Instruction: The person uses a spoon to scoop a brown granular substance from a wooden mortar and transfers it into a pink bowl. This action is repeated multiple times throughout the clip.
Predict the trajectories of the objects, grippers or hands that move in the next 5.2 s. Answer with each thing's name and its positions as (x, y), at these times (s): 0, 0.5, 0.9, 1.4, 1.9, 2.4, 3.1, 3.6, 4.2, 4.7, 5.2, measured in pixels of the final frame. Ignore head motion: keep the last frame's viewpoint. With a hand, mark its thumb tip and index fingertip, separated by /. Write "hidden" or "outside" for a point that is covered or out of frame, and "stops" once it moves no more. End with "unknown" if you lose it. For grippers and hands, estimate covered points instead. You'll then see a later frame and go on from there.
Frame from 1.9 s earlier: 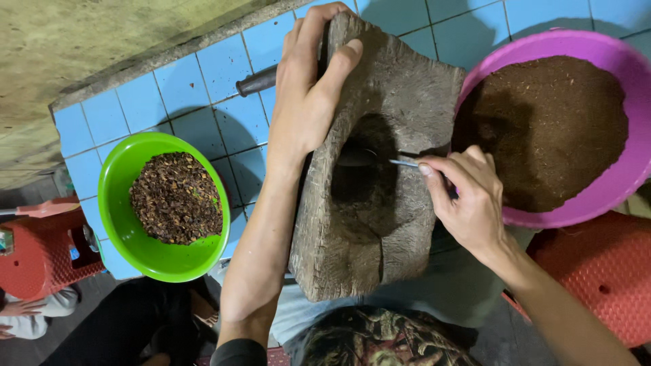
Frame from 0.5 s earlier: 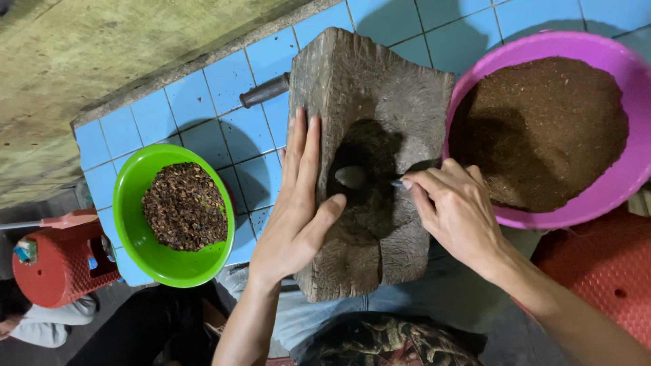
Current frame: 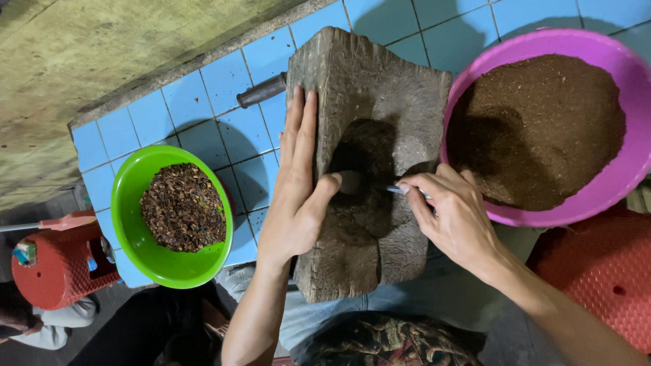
wooden mortar: (364, 170) (365, 171) (362, 171) (361, 171) (359, 166) (369, 166) (380, 169) (371, 171) (364, 172) (362, 166) (364, 166)
metal spoon: (393, 188) (395, 198) (524, 154) (548, 151) (389, 168) (400, 182) (408, 200) (482, 171) (558, 148) (388, 167) (395, 161)
left hand: (335, 179)/(314, 95) (337, 183)/(318, 97) (328, 184)/(309, 97) (325, 183)/(303, 98) (325, 183)/(305, 97) (348, 176)/(327, 99) (363, 184)/(347, 100) (343, 183)/(327, 98) (328, 188)/(307, 102) (332, 178)/(310, 101) (333, 181)/(313, 101)
right hand: (410, 191)/(404, 187) (416, 199)/(409, 194) (580, 162)/(567, 159) (591, 168)/(591, 168) (405, 173)/(404, 166) (414, 184)/(411, 181) (427, 198)/(421, 195) (527, 176)/(518, 166) (600, 171)/(594, 165) (400, 170)/(400, 165) (415, 165)/(415, 160)

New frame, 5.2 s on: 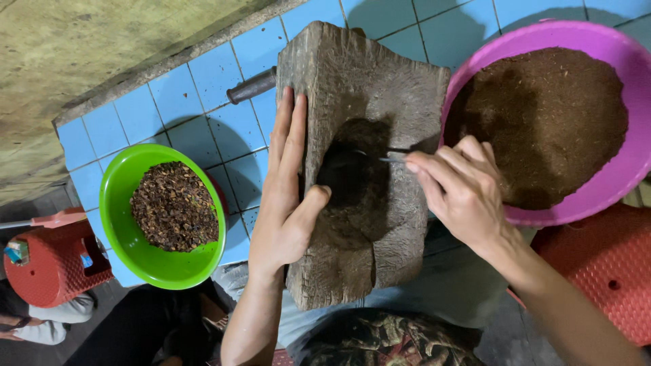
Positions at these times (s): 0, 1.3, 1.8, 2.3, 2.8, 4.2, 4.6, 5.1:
metal spoon: (392, 160) (399, 190) (398, 184) (394, 195) (391, 186) (400, 198) (400, 216) (394, 186)
left hand: (325, 184)/(304, 100) (340, 183)/(315, 104) (340, 183)/(318, 101) (337, 183)/(314, 102) (336, 185)/(314, 102) (331, 187)/(312, 103) (338, 191)/(317, 103) (340, 185)/(315, 102)
right hand: (412, 164)/(412, 159) (418, 195)/(415, 191) (420, 185)/(416, 180) (410, 199)/(407, 193) (402, 189)/(398, 182) (422, 203)/(419, 198) (420, 219)/(419, 217) (412, 190)/(408, 184)

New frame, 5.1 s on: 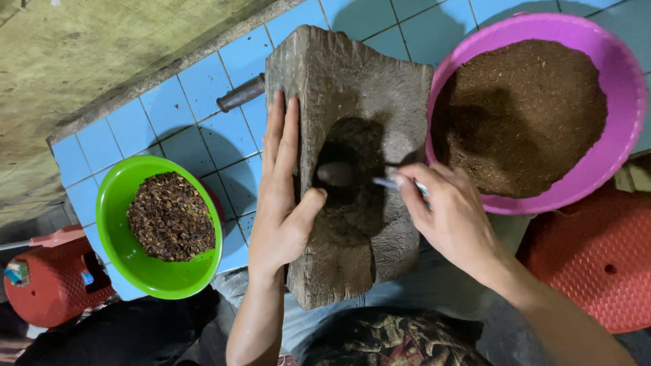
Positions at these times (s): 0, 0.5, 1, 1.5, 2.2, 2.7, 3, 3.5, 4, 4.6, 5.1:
wooden mortar: (348, 169) (345, 168) (342, 169) (346, 169) (348, 171) (355, 172) (348, 171) (339, 171) (335, 173) (339, 174) (302, 175)
metal spoon: (382, 181) (380, 190) (375, 200) (376, 202) (390, 199) (394, 176) (385, 189) (379, 197) (477, 169) (536, 136) (378, 167)
left hand: (325, 181)/(295, 102) (320, 182)/(290, 102) (316, 181)/(286, 103) (322, 185)/(293, 101) (336, 185)/(305, 104) (342, 193)/(316, 105) (329, 183)/(302, 105) (311, 187)/(289, 105) (303, 187)/(275, 105) (301, 193)/(275, 105) (251, 198)/(219, 116)
right hand: (399, 184)/(396, 178) (397, 192)/(392, 187) (389, 195)/(389, 202) (390, 201)/(389, 202) (406, 203)/(402, 195) (407, 178)/(404, 171) (401, 194)/(392, 184) (402, 192)/(396, 197) (529, 174)/(516, 167) (582, 150)/(591, 157) (412, 186)/(398, 187)

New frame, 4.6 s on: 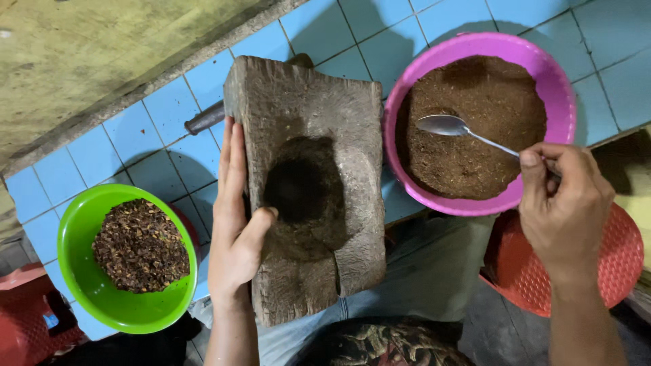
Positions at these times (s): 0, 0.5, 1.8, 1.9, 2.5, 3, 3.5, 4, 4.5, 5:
wooden mortar: (307, 190) (281, 191) (257, 200) (257, 200) (264, 200) (262, 208) stops
metal spoon: (488, 142) (347, 180) (249, 53) (250, 55) (343, 102) (365, 177) (359, 165) (349, 172) (295, 201) (252, 199)
left hand: (271, 212)/(240, 128) (222, 220)/(185, 141) (201, 281)/(188, 246) (201, 275)/(186, 243) (168, 208)/(182, 194) (120, 197)/(162, 172) (146, 189)/(166, 180) (145, 191)/(157, 181) (180, 263)/(122, 229) (187, 285)/(146, 252)
right hand: (527, 153)/(536, 158) (380, 197)/(368, 198) (279, 62)/(293, 77) (278, 67)/(293, 80) (368, 139)/(380, 149) (381, 211)/(381, 206) (377, 206)/(383, 212) (377, 203)/(380, 203) (326, 219)/(335, 217) (282, 207)/(284, 214)

